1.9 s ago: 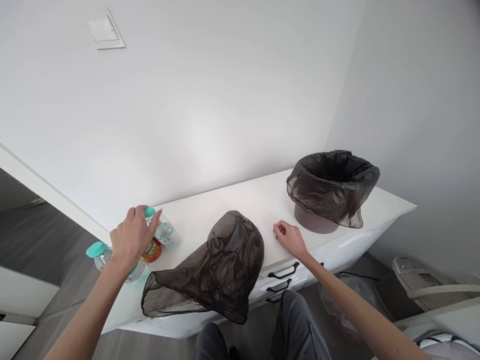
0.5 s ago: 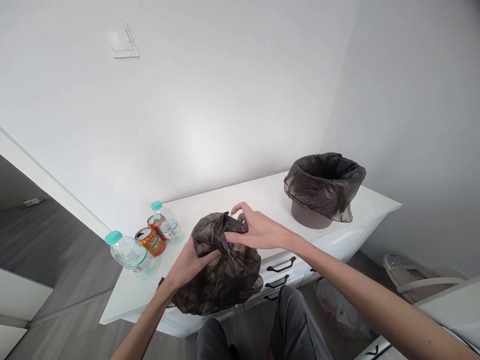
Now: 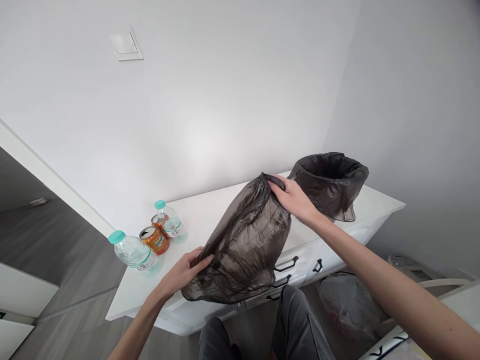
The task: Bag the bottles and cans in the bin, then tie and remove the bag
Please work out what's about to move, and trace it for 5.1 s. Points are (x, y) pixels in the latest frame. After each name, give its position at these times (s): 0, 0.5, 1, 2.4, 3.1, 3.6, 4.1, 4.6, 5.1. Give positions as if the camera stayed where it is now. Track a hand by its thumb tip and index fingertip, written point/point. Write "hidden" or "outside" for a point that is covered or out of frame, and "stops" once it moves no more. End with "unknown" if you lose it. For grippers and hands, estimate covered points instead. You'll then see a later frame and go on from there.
loose black trash bag: (244, 245) (242, 250) (238, 246) (233, 243) (248, 252) (232, 260) (231, 262) (228, 258) (218, 246)
left hand: (215, 258)/(218, 262) (193, 222)/(193, 216) (227, 308)/(233, 256) (256, 262)/(263, 247) (240, 252)/(245, 236) unknown
right hand: (266, 182)/(260, 187) (281, 211)/(276, 215) (275, 256)/(267, 231) (273, 229)/(278, 236) (275, 254)/(271, 239) (228, 225)/(224, 234) (231, 228)/(225, 237) (227, 244)/(230, 223) (237, 236)/(232, 218)

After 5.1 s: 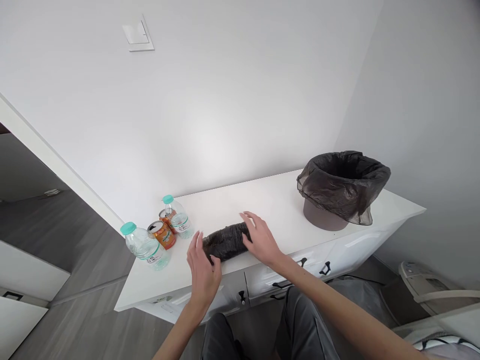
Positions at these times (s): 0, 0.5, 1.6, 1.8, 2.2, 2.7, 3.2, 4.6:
loose black trash bag: (227, 243) (230, 243) (233, 230) (249, 209) (270, 190) (280, 188) (285, 195) (285, 195)
left hand: (211, 253)/(203, 232) (227, 249)/(227, 234) (203, 249)/(205, 241) (204, 249)/(206, 243) (206, 249)/(207, 243) (207, 251)/(209, 245) (214, 254)/(210, 241) (215, 254)/(211, 240)
right hand: (244, 234)/(240, 215) (228, 240)/(223, 230) (220, 253)/(222, 237) (242, 225)/(242, 215) (269, 202)/(267, 194) (279, 199)/(281, 191) (273, 212)/(278, 204) (310, 237)/(302, 232)

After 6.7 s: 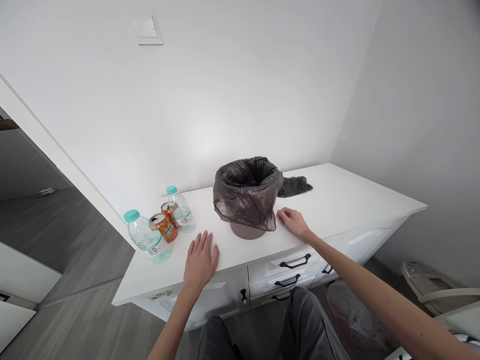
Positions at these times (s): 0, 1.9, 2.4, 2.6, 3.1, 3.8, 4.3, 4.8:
clear bottle with teal cap: (147, 236) (147, 236) (135, 235) (126, 235) (231, 135) (240, 185) (236, 189) hidden
right hand: (279, 210)/(279, 219) (177, 261)/(172, 248) (118, 229)/(123, 218) (103, 229)/(111, 219) (233, 105)/(239, 90) (236, 178)/(232, 173) (233, 182)/(228, 184) (174, 198)/(167, 194)

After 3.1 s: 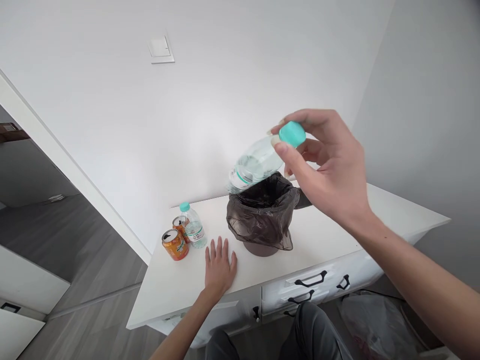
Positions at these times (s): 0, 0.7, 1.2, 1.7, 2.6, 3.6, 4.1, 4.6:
clear bottle with teal cap: (259, 162) (257, 201) (252, 205) hidden hidden hidden hidden hidden
clear bottle with teal cap: (193, 226) (193, 226) (193, 226) (193, 226) (227, 158) (269, 204) (268, 202) (256, 201)
right hand: (274, 144)/(277, 125) (256, 197)/(251, 192) (252, 200)/(246, 202) (194, 219)/(186, 214) (231, 164)/(213, 155) (280, 194)/(269, 199) (261, 203)/(255, 196) (250, 197)/(244, 201)

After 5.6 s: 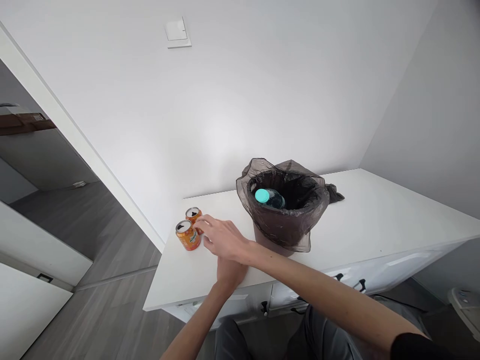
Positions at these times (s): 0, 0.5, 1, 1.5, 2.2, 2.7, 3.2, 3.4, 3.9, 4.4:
orange soda can: (188, 235) (180, 243) (280, 181) (291, 208) (291, 208) (291, 208) (291, 208) (291, 208) hidden hidden
orange soda can: (195, 218) (195, 218) (195, 218) (195, 218) (195, 218) (185, 232) (261, 223) (319, 180) (296, 191) (296, 191)
right hand: (205, 236)/(193, 229) (180, 252)/(172, 239) (274, 213)/(263, 173) (294, 181)/(287, 171) (196, 236)/(188, 220) (187, 244)/(179, 233) (254, 248)/(243, 223) (315, 198)/(327, 160) (321, 189)/(315, 174) (316, 226)/(313, 225)

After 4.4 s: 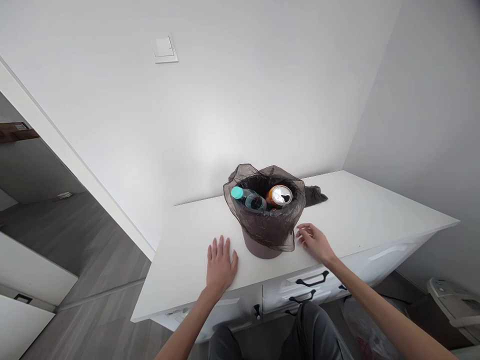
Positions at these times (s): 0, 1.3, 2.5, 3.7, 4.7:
black bin liner bag: (265, 208) (265, 208) (265, 208) (268, 184) (264, 178)
left hand: (234, 253)/(229, 239) (234, 250)/(229, 237) (234, 252)/(229, 237) (229, 169)/(229, 164) (204, 160)/(199, 156)
right hand: (301, 227)/(299, 227) (297, 234)/(293, 236) (297, 236)/(292, 237) (310, 152)/(314, 154) (337, 152)/(343, 152)

